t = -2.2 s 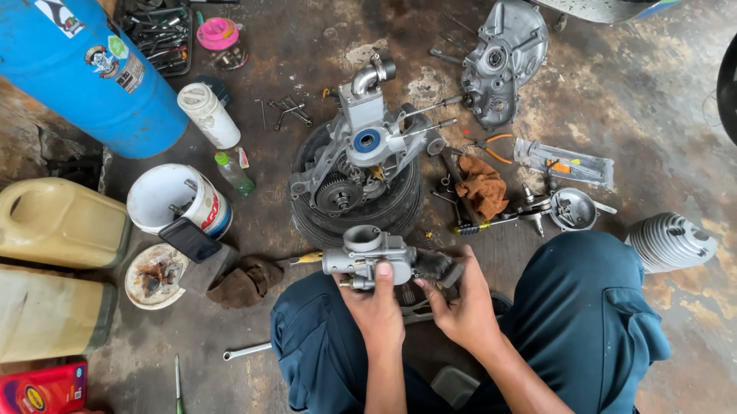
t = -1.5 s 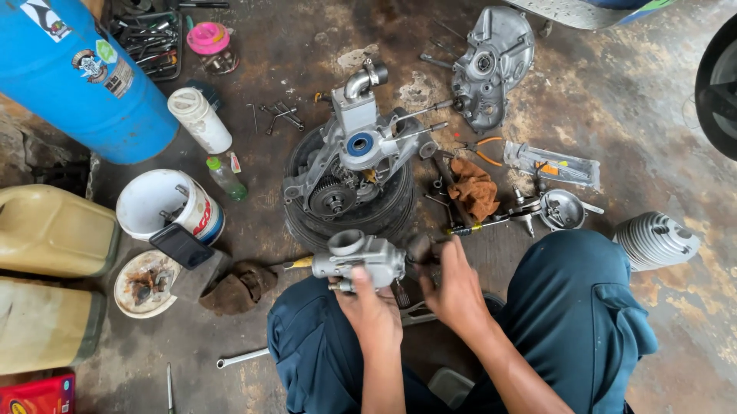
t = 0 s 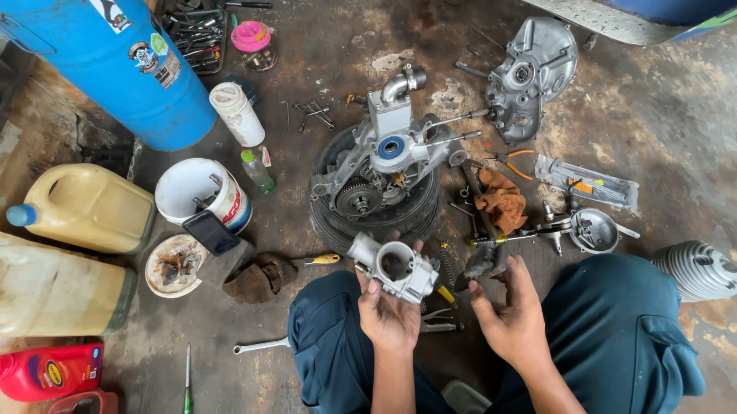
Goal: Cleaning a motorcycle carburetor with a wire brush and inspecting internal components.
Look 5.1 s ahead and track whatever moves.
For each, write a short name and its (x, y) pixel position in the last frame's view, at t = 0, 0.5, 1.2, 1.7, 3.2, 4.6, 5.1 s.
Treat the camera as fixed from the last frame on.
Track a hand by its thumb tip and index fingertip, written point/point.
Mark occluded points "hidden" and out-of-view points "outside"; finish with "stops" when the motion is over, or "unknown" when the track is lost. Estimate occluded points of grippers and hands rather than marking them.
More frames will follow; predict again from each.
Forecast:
silver carburetor body: (394, 268) (399, 275) (403, 263) (426, 280) (300, 222) (365, 250) (376, 243)
wooden-handled wire brush: (480, 266) (475, 257) (495, 256) (536, 259) (501, 221) (435, 203) (435, 203)
yellow-knobbed adjustment screw with spring: (444, 246) (444, 246) (444, 246) (444, 246) (444, 246) (438, 225) (398, 223)
left hand: (373, 283)/(367, 237) (372, 281)/(376, 237) (420, 278)/(380, 236) (451, 288)/(416, 269) (315, 234)/(270, 205) (344, 242)/(366, 231) (349, 233)/(375, 220)
right hand: (475, 291)/(501, 256) (470, 290)/(494, 254) (490, 277)/(511, 238) (535, 282)/(549, 232) (505, 244)/(509, 218) (446, 223)/(450, 223) (406, 237)/(404, 225)

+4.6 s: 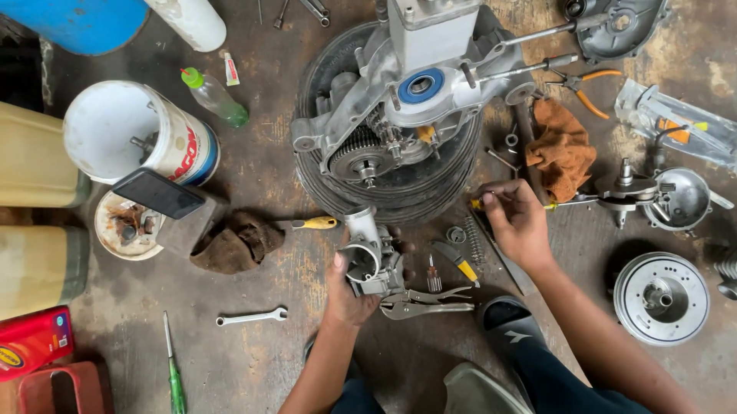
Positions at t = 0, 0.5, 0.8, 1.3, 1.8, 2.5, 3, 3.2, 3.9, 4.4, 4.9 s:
silver carburetor body: (370, 255) (387, 253) (392, 254) (391, 254) (386, 255) (391, 252) (392, 255) (392, 253) (393, 254) (399, 254) (452, 378)
yellow-knobbed adjustment screw with spring: (476, 205) (426, 250) (424, 251) (432, 249) (429, 243) (432, 243) (432, 247) (433, 246) (434, 246) (442, 246) (546, 383)
left hand: (339, 254)/(371, 215) (346, 251)/(385, 202) (365, 265)/(384, 199) (383, 274)/(372, 198) (382, 278)/(365, 200) (384, 273)/(369, 200) (385, 275)/(371, 202) (384, 275)/(371, 204) (386, 277)/(372, 202) (395, 285)/(371, 198) outside/(395, 235)
right hand: (487, 199)/(491, 197) (436, 264)/(436, 248) (435, 264)/(432, 250) (442, 265)/(440, 239) (438, 259)/(447, 254) (441, 258)/(454, 251) (440, 259)/(453, 248) (443, 259)/(458, 254) (443, 259)/(457, 251) (445, 256)/(464, 252) (524, 353)/(561, 353)

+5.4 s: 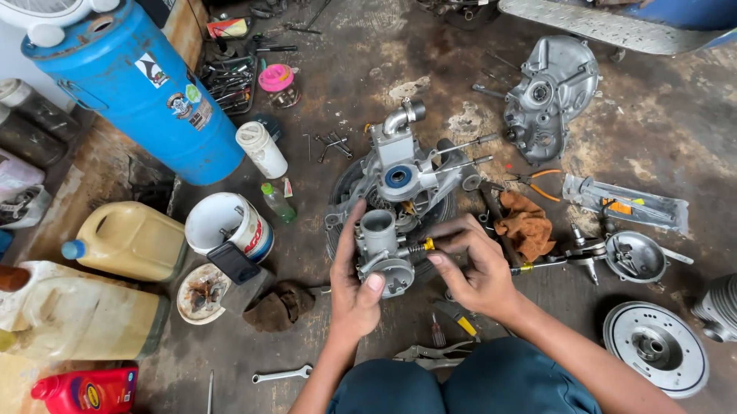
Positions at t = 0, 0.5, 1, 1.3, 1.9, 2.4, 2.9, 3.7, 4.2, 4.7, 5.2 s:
left hand: (377, 274)/(361, 205) (370, 266)/(359, 207) (361, 265)/(359, 208) (361, 267)/(361, 210) (358, 268)/(364, 213) (357, 270)/(365, 215) (368, 266)/(366, 216) (360, 265)/(369, 218) (363, 263)/(367, 219) (354, 261)/(372, 227) (353, 260)/(368, 231)
right hand: (431, 258)/(448, 255) (424, 253)/(441, 248) (424, 256)/(436, 245) (435, 255)/(446, 252) (425, 267)/(436, 240) (430, 264)/(426, 244) (425, 265)/(426, 240) (426, 270)/(427, 247) (422, 268)/(422, 243) (425, 268)/(427, 246) (427, 270)/(429, 249)

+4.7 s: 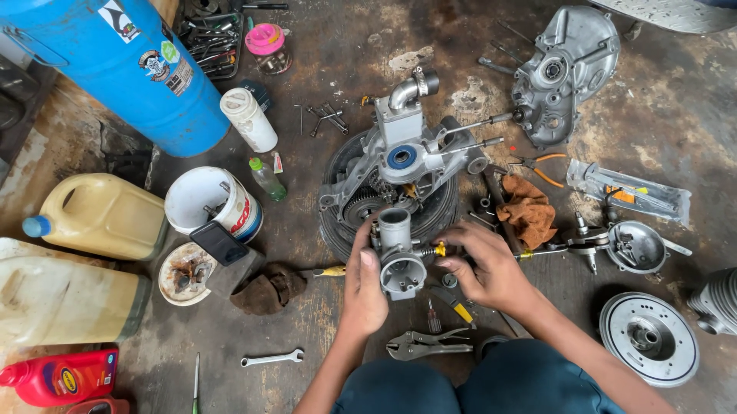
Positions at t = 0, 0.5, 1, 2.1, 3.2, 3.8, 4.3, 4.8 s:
silver carburetor body: (398, 253) (398, 255) (406, 258) (398, 251) (410, 266) (411, 268) stops
yellow-knobbed adjustment screw with spring: (434, 250) (435, 251) (445, 250) (438, 252) (444, 252) (447, 257) stops
left hand: (365, 256)/(381, 215) (363, 254)/(375, 219) (433, 295)/(385, 208) (431, 288)/(385, 214) (434, 281)/(394, 234) (440, 285)/(398, 243) (439, 286)/(397, 249) (440, 287)/(399, 250)
right hand: (439, 263)/(443, 240) (441, 265)/(444, 243) (448, 262)/(451, 239) (442, 269)/(448, 243) (448, 260)/(456, 238) (454, 271)/(455, 246) (453, 272)/(456, 250) (452, 271)/(453, 245)

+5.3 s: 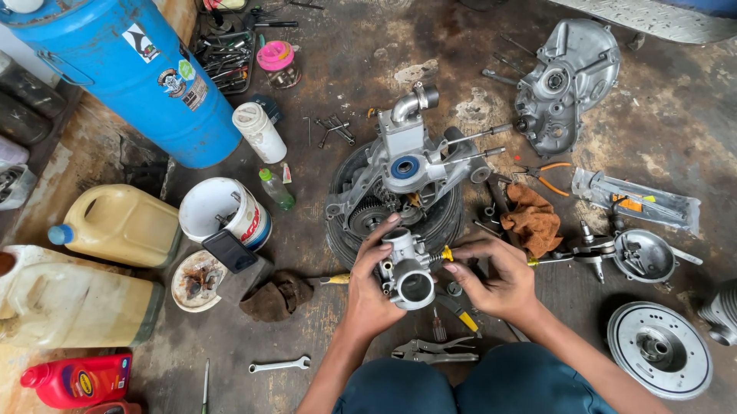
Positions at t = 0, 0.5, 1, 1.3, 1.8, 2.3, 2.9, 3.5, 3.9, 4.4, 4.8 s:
silver carburetor body: (407, 269) (399, 253) (401, 251) (407, 251) (418, 246) (419, 248) (443, 281) (439, 299) (437, 316) (447, 344) (450, 348)
yellow-knobbed adjustment screw with spring: (441, 255) (434, 249) (436, 248) (442, 246) (458, 240) (464, 244) (488, 281) (487, 297) (488, 326) (490, 358) (488, 363)
left hand: (436, 286)/(390, 244) (433, 285)/(382, 225) (431, 285)/(381, 217) (431, 281)/(384, 212) (415, 259)/(390, 199) (390, 236)/(403, 209) (403, 276)/(424, 232) (392, 278)/(443, 259) (388, 298)/(441, 262) (421, 351)/(443, 301) (436, 350)/(448, 307)
right hand: (450, 265)/(460, 254) (443, 259)/(454, 253) (443, 257)/(458, 251) (451, 258)/(465, 253) (463, 250)/(481, 246) (473, 257)/(490, 256) (500, 292)/(516, 295) (495, 312)/(510, 291) (505, 341)/(508, 311) (475, 339)/(473, 321) (485, 357)/(476, 332)

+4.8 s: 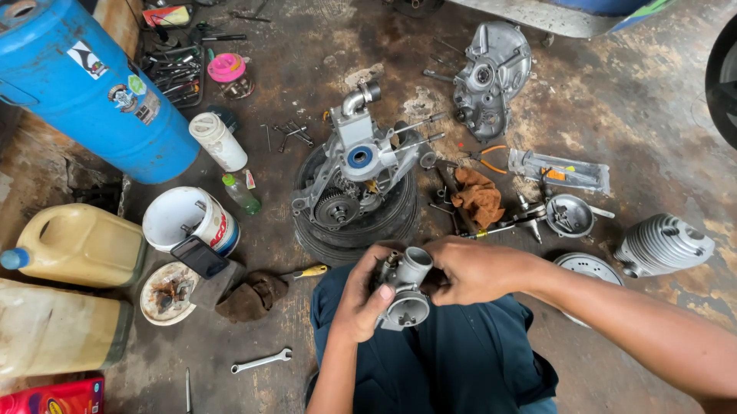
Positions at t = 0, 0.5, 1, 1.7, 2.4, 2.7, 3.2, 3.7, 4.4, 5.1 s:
silver carburetor body: (404, 289) (397, 292) (398, 280) (391, 268) (389, 264) (385, 268) (377, 268) (384, 272) stops
yellow-knobbed adjustment screw with spring: (433, 290) (432, 296) hidden hidden hidden hidden hidden (424, 285) (426, 283) (423, 266)
left hand: (391, 288)/(401, 259) (377, 299)/(397, 261) (383, 296)/(391, 247) (356, 293)/(354, 226) (393, 302)/(365, 237) (382, 302)/(366, 238) (376, 302)/(359, 239) (384, 306)/(369, 241) (389, 309)/(367, 240) (401, 302)/(365, 237)
right hand: (436, 297)/(427, 279) (440, 272)/(429, 265) (426, 281)/(418, 264) (419, 270)/(412, 256) (414, 282)/(410, 262) (416, 285)/(404, 268) (412, 280)/(414, 271) (409, 290)/(404, 277) stops

